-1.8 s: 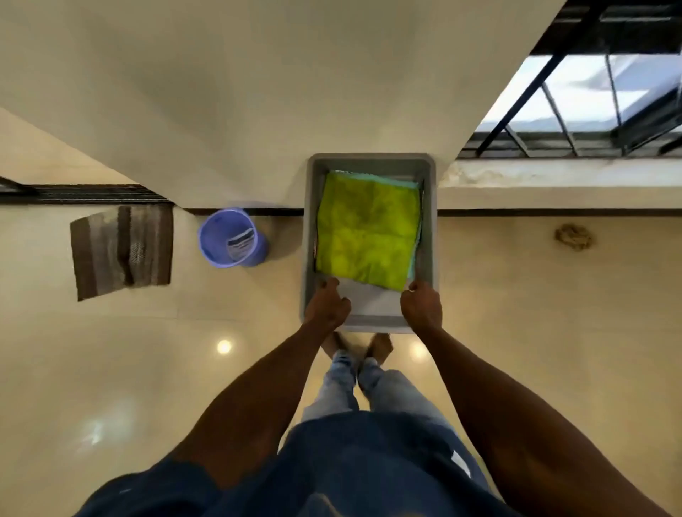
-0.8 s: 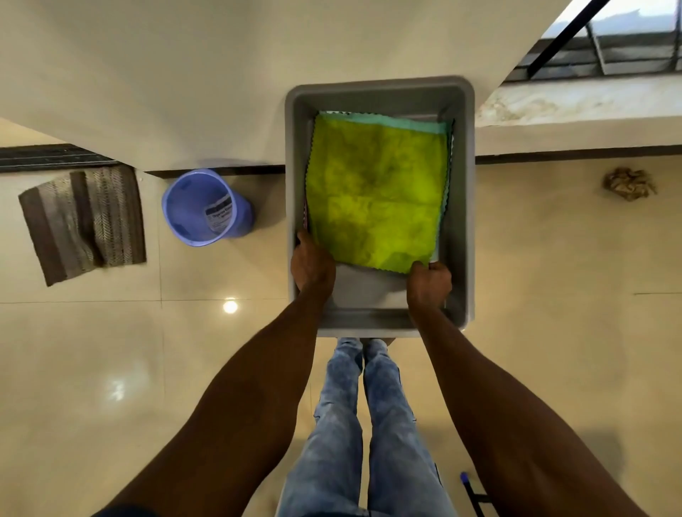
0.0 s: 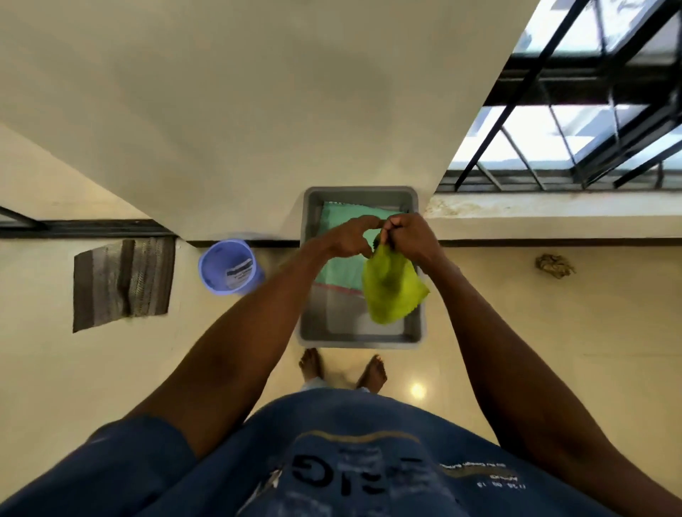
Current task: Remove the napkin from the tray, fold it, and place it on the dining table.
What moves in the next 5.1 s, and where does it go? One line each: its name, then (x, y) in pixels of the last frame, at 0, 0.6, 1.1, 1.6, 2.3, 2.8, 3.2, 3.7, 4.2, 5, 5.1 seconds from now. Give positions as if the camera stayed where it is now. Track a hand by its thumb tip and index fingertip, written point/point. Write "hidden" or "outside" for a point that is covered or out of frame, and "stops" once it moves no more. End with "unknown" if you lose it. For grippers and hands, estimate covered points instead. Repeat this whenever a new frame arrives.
lime green cloth napkin: (391, 284) (376, 203) (366, 184) (366, 213) (361, 259) (360, 255) (353, 276) (356, 287) (359, 277) (353, 273) (353, 273)
left hand: (363, 260)/(378, 231) (357, 209)/(340, 196) (299, 151)/(305, 147) (307, 158)/(302, 170) (300, 224)/(305, 219) (296, 221)/(299, 218) unknown
right hand: (398, 238)/(383, 243) (403, 163)/(410, 153) (448, 158)/(444, 157) (443, 180)/(443, 186) (433, 240)/(434, 237) (422, 240)/(426, 242) (427, 262)/(428, 256) (393, 265)/(393, 267) (363, 268)/(357, 262) (368, 264)/(357, 254) (366, 264)/(356, 256)

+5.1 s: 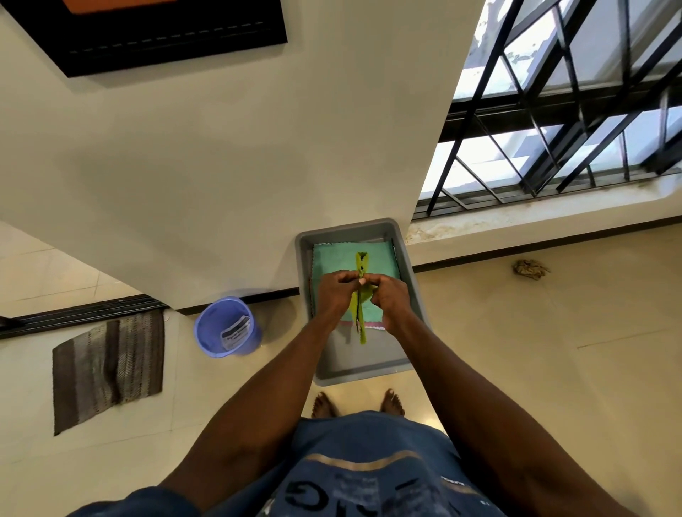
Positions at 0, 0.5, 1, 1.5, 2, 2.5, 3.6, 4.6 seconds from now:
lime green cloth napkin: (361, 297) (349, 280) (334, 233) (345, 212) (338, 121) (304, 122) (344, 241) (345, 208)
left hand: (363, 281)/(361, 275) (338, 254)/(342, 249) (293, 206)/(299, 202) (293, 175)/(301, 165) (290, 89)/(311, 65) (296, 34)/outside (314, 226)/(318, 211) (314, 191)/(311, 179)
right hand: (373, 286)/(362, 280) (368, 266)/(371, 231) (367, 211)/(369, 207) (391, 184)/(373, 177) (392, 99)/(376, 81) (343, 105)/(366, 70) (371, 235)/(366, 220) (379, 196)/(381, 176)

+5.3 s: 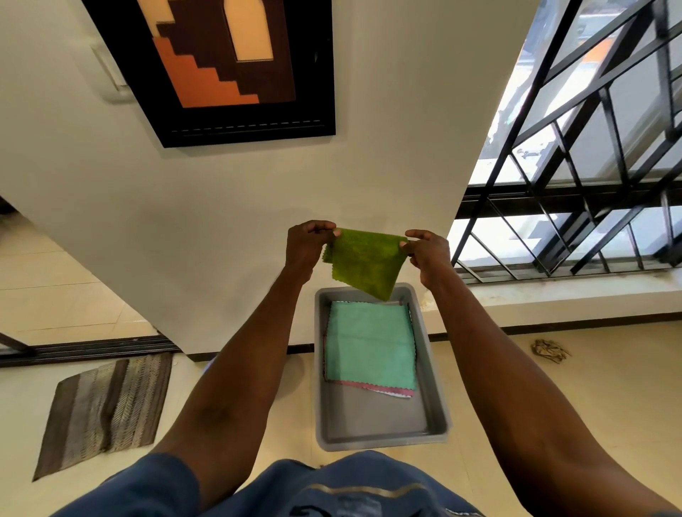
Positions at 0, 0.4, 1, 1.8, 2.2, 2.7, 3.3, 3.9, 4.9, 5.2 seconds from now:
lime green cloth napkin: (367, 260) (366, 256) (365, 252) (379, 280) (389, 291) (421, 274) (452, 274) (449, 300) outside outside
left hand: (338, 234)/(334, 229) (334, 238)/(331, 226) (325, 230)/(330, 229) (354, 273)/(359, 273) (371, 280)/(377, 275) (395, 280)/(395, 266) (408, 267)/(425, 259) (419, 293)/(429, 274) outside outside
right hand: (401, 246)/(405, 234) (401, 252)/(400, 236) (401, 237)/(400, 237) (397, 277)/(408, 258) (408, 288)/(404, 285) (447, 288)/(443, 268) (482, 281)/(487, 276) (466, 316)/(472, 304) outside outside

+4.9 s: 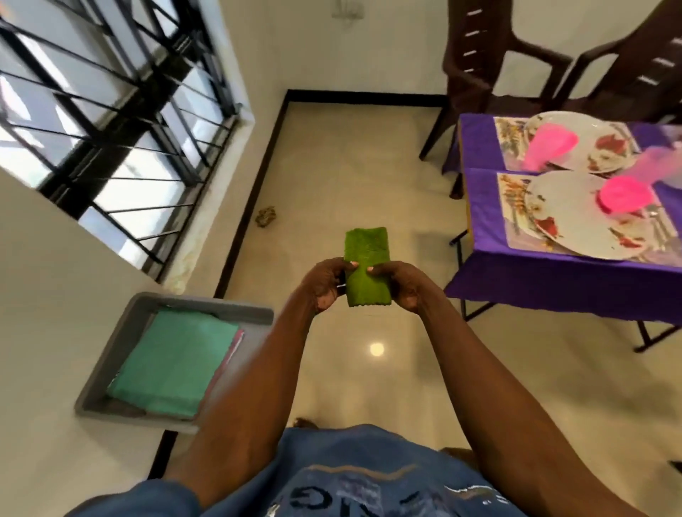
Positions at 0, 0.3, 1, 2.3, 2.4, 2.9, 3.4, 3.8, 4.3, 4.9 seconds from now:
lime green cloth napkin: (368, 265) (453, 296) (576, 278) outside outside (675, 203) (673, 206) outside stops
left hand: (357, 267)/(361, 265) (450, 280)/(448, 281) (573, 257)/(574, 253) outside outside outside outside outside (661, 243)/(646, 244) (510, 289)/(492, 290)
right hand: (366, 274)/(365, 270) (460, 306)/(455, 300) (594, 290)/(585, 285) outside outside outside outside outside (681, 233)/(672, 235) (531, 268)/(527, 271)

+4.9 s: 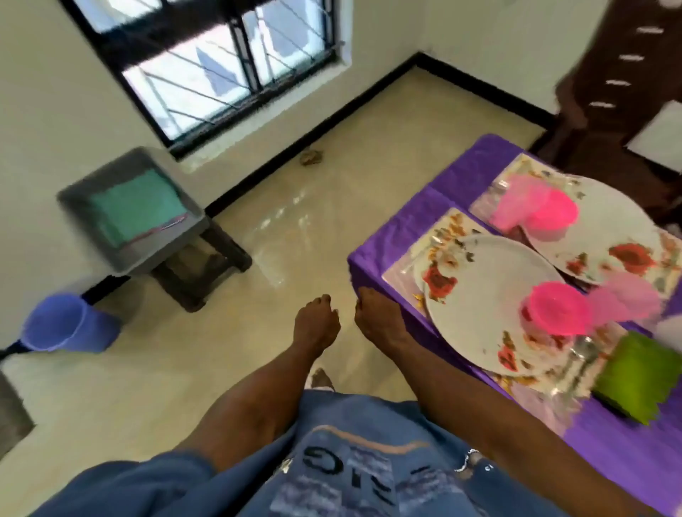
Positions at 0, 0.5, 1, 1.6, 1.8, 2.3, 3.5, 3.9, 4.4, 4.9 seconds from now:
teal green cloth napkin: (139, 207) (139, 207) (139, 207) (139, 207) (139, 207) (139, 207) (114, 188) (95, 170) (123, 193) (115, 200)
left hand: (337, 308)/(328, 300) (229, 307)/(222, 301) (143, 246)/(140, 246) (110, 217)/(108, 224) (121, 221)/(121, 224) (148, 230)/(149, 226) (46, 182)/(52, 178) outside (53, 177)/(46, 179) (75, 177)/(77, 176)
right hand: (361, 301)/(360, 302) (257, 273)/(255, 267) (177, 207)/(179, 208) (158, 189)/(159, 190) (163, 194)/(165, 197) (172, 218)/(168, 212) (120, 157)/(118, 156) (107, 110)/(102, 111) (112, 137)/(114, 139) (88, 167)/(82, 162)

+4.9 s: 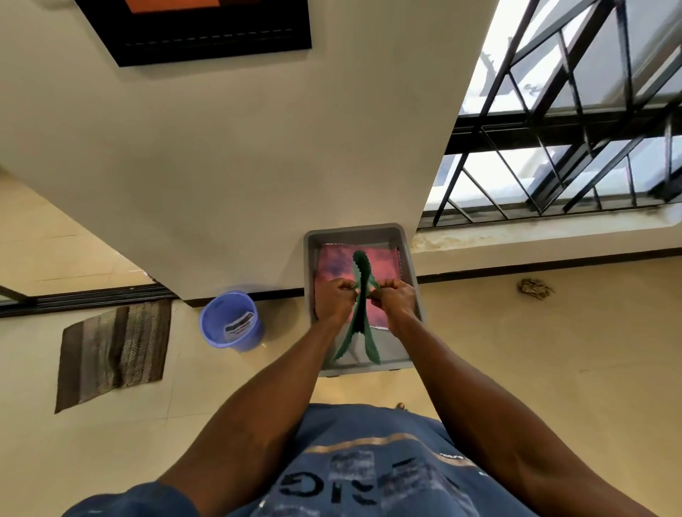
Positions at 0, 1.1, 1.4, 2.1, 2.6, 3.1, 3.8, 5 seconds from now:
teal green cloth napkin: (360, 304) (364, 295) (359, 293) (347, 219) (340, 193) (326, 162) (354, 208) (356, 250)
left hand: (355, 291)/(359, 294) (369, 284)/(365, 277) (354, 266)/(359, 272) (310, 175)/(315, 177) (302, 123)/(307, 125) (293, 76)/(298, 79) (330, 182)/(330, 176) (330, 235)/(327, 221)
right hand: (376, 293)/(376, 288) (370, 285)/(364, 286) (381, 284)/(371, 276) (368, 205)/(368, 196) (366, 174)/(359, 160) (347, 156)/(342, 139) (362, 173)/(356, 155) (387, 232)/(388, 225)

